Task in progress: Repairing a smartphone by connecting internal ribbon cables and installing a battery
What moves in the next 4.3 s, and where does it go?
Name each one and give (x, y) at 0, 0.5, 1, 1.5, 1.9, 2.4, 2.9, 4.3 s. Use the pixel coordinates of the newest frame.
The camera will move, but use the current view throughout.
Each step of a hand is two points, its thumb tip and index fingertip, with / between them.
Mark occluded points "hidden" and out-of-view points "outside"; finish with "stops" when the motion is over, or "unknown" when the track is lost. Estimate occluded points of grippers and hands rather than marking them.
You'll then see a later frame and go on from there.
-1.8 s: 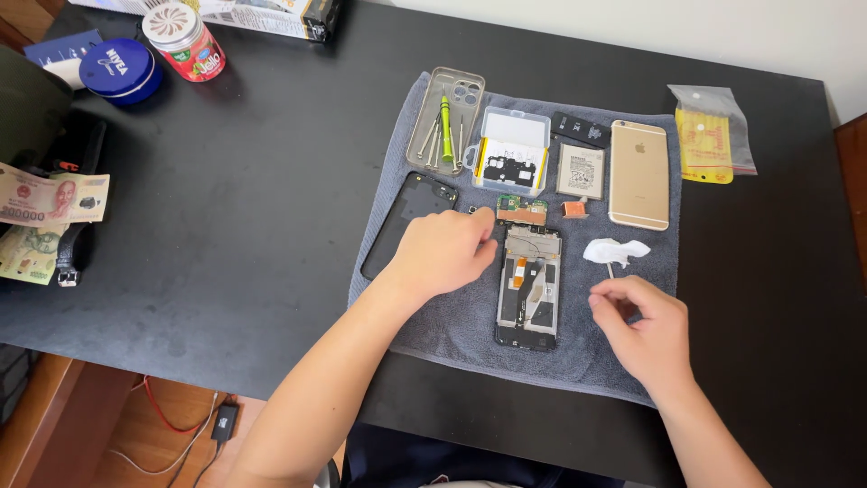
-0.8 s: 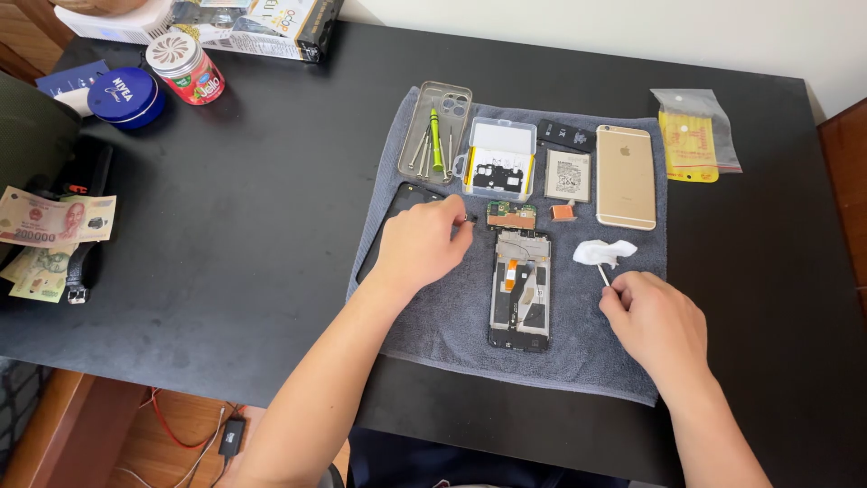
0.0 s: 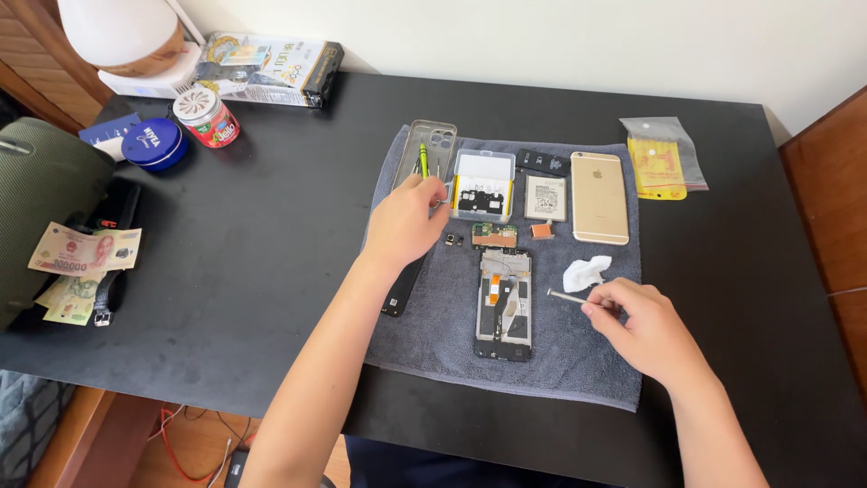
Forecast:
black motherboard cover plate: (481, 202) (481, 202) (481, 202) (481, 202) (482, 202) (477, 193) (486, 165) (485, 162)
left hand: (445, 209)/(440, 204) (487, 203)/(484, 169) (480, 201)/(480, 178) (477, 199)/(484, 180) (464, 193)/(479, 179) (463, 173)/(473, 171) (465, 155)/(479, 150) (456, 168)/(462, 165)
right hand: (591, 310)/(592, 313) (595, 318)/(594, 326) (594, 318)/(600, 332) (593, 318)/(598, 330) (594, 319)/(593, 327) stops

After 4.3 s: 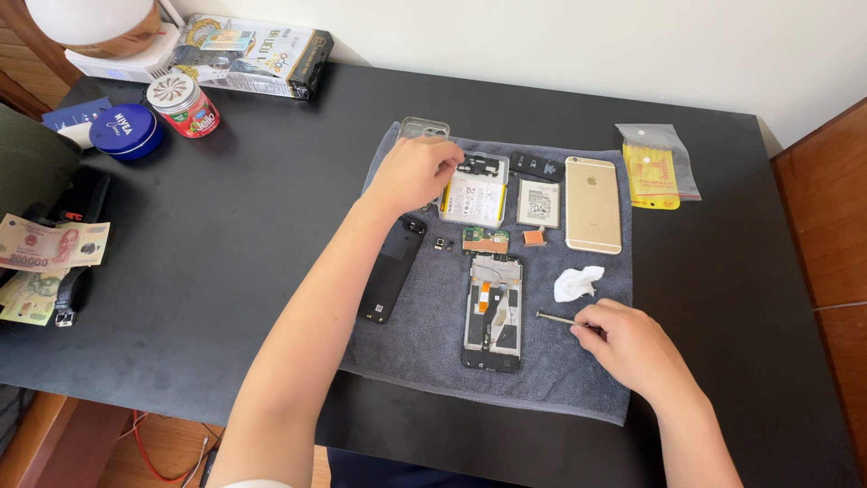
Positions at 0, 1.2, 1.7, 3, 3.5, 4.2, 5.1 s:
white battery with yellow edges: (473, 201) (481, 202) (478, 202) (379, 271) (385, 267) (436, 302) (439, 301)
left hand: (448, 169)/(454, 166) (462, 214)/(474, 179) (464, 205)/(472, 182) (371, 272)/(373, 243) (383, 265)/(386, 232) (418, 290)/(421, 276) (474, 217)/(460, 210)

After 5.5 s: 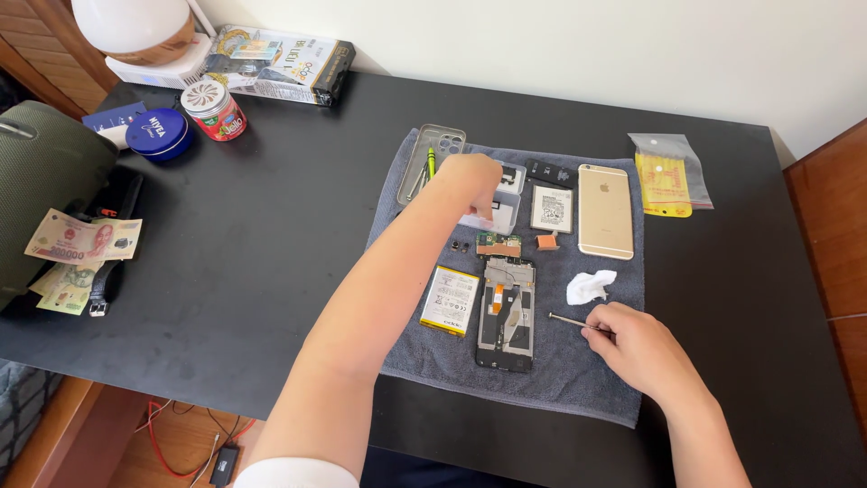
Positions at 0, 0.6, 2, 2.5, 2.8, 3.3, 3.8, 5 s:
left hand: (483, 224)/(475, 211) (472, 198)/(474, 205) (465, 209)/(473, 206) (478, 221)/(476, 206) (482, 219)/(480, 210) (481, 208)/(483, 202) (477, 197)/(481, 193) (479, 210)/(483, 201)

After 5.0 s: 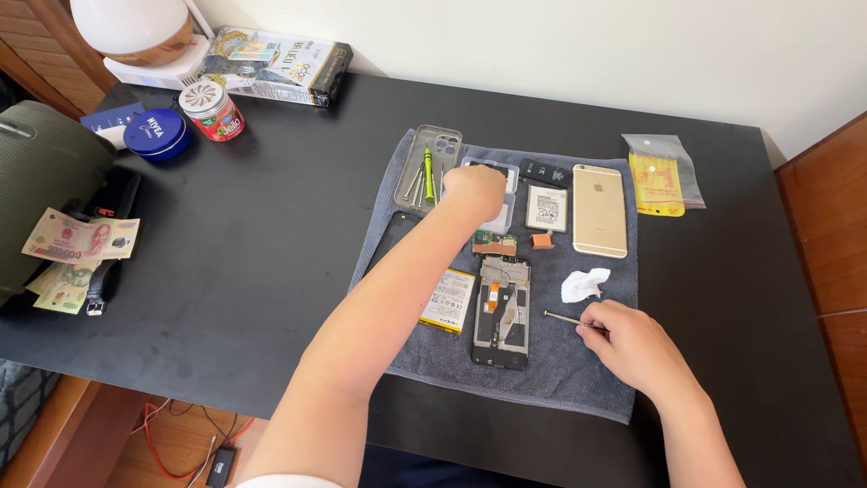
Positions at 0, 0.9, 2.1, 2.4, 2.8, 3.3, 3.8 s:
thin silver screwdriver: (572, 320) (572, 320) (583, 330) (577, 298) (573, 308) (569, 314) (570, 317)
left hand: (476, 209)/(479, 201) (485, 199)/(484, 203) (488, 292)/(489, 298) (493, 286)/(503, 286) (493, 286)/(509, 290) (501, 293)/(516, 296) (502, 286)/(514, 287)
right hand: (586, 332)/(591, 339) (586, 333)/(590, 340) (573, 335)/(556, 326) (557, 299)/(556, 295) (563, 306)/(557, 306) (562, 312)/(563, 310) (562, 317)/(563, 314)

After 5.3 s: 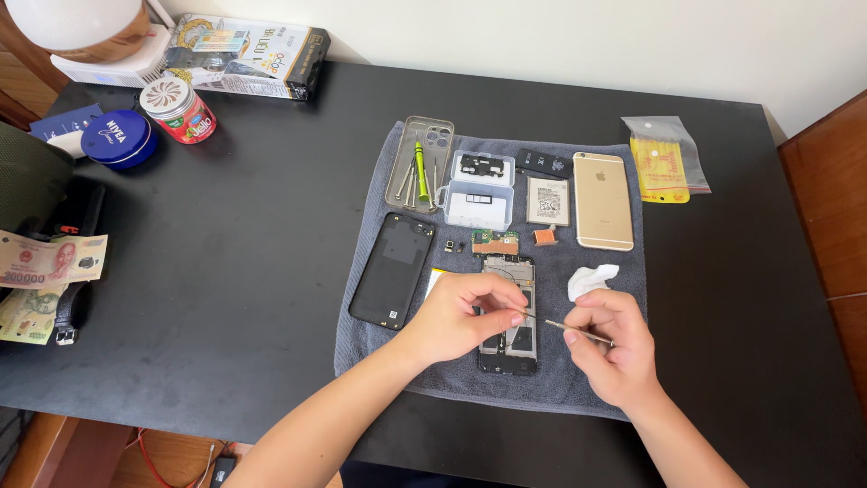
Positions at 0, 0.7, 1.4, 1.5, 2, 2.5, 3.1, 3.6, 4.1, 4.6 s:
thin silver screwdriver: (577, 331) (571, 331) (570, 330) (568, 334) (565, 336) (562, 342) (556, 346) hidden hidden hidden
left hand: (522, 318)/(524, 307) (520, 322)/(524, 315) (514, 326)/(529, 328) (511, 331)/(524, 334) (514, 347)/(535, 340) (525, 354)/(547, 340) (529, 355)/(561, 322) (530, 356)/(549, 337) (530, 352)/(552, 321) (520, 357)/(547, 317)
right hand: (571, 331)/(581, 307) (569, 330)/(559, 330) (563, 332)/(563, 330) (561, 337)/(569, 338) (554, 341)/(567, 339) (568, 342)/(563, 349) (567, 347)/(569, 352) (556, 346)/(568, 356) (552, 344)/(565, 360) (548, 347)/(561, 361)

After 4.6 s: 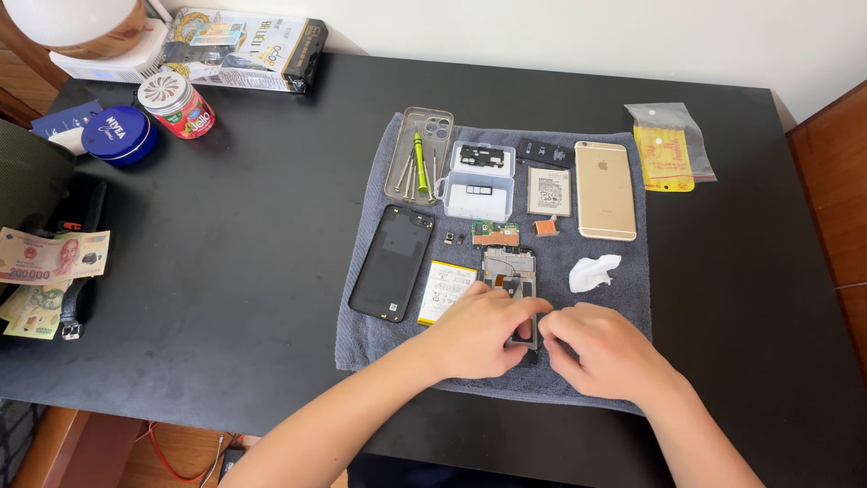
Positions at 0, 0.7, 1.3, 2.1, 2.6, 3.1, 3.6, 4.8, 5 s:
left hand: (520, 349)/(547, 309) (506, 318)/(529, 305) stops
right hand: (548, 339)/(561, 352) (547, 342)/(545, 342) (542, 339)/(545, 340) (542, 343)/(535, 335) stops

